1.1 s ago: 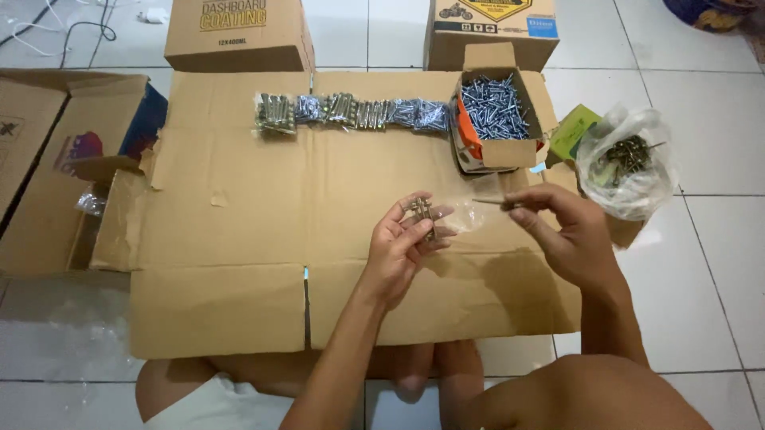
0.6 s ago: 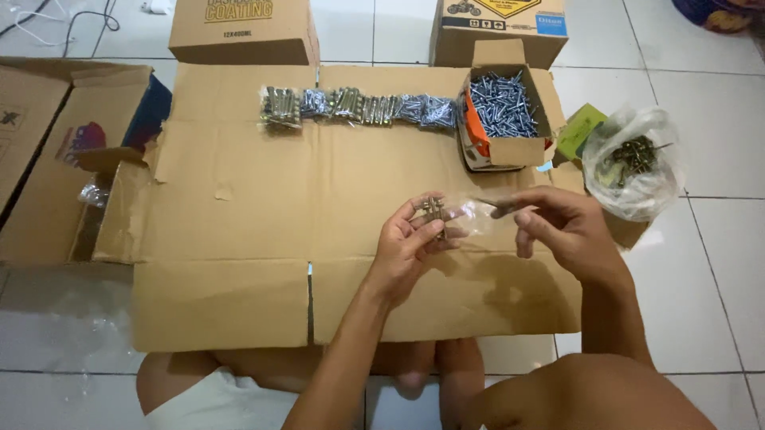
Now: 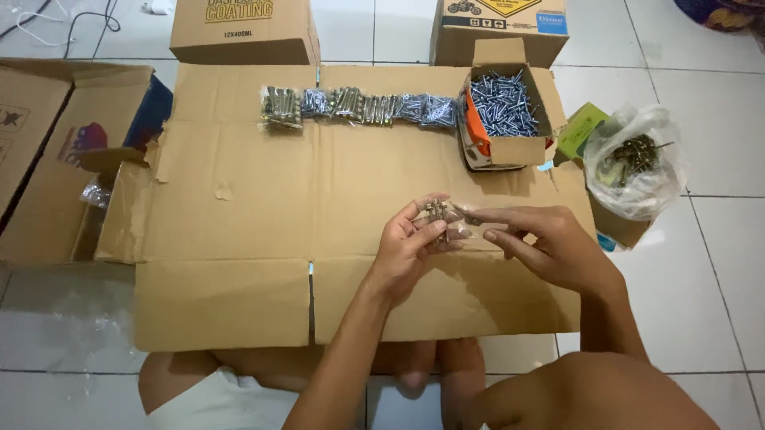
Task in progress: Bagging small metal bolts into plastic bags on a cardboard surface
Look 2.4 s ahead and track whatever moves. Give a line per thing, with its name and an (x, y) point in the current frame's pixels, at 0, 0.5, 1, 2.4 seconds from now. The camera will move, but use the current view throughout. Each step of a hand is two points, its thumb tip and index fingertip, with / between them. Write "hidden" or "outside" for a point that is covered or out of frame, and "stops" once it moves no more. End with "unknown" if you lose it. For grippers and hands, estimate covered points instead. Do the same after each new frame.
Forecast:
left hand: (444, 224)/(445, 194) (446, 224)/(448, 192) (444, 224)/(448, 195) (456, 242)/(451, 197)
right hand: (491, 234)/(470, 208) (496, 230)/(475, 214) (496, 220)/(478, 217) (484, 235)/(476, 232)

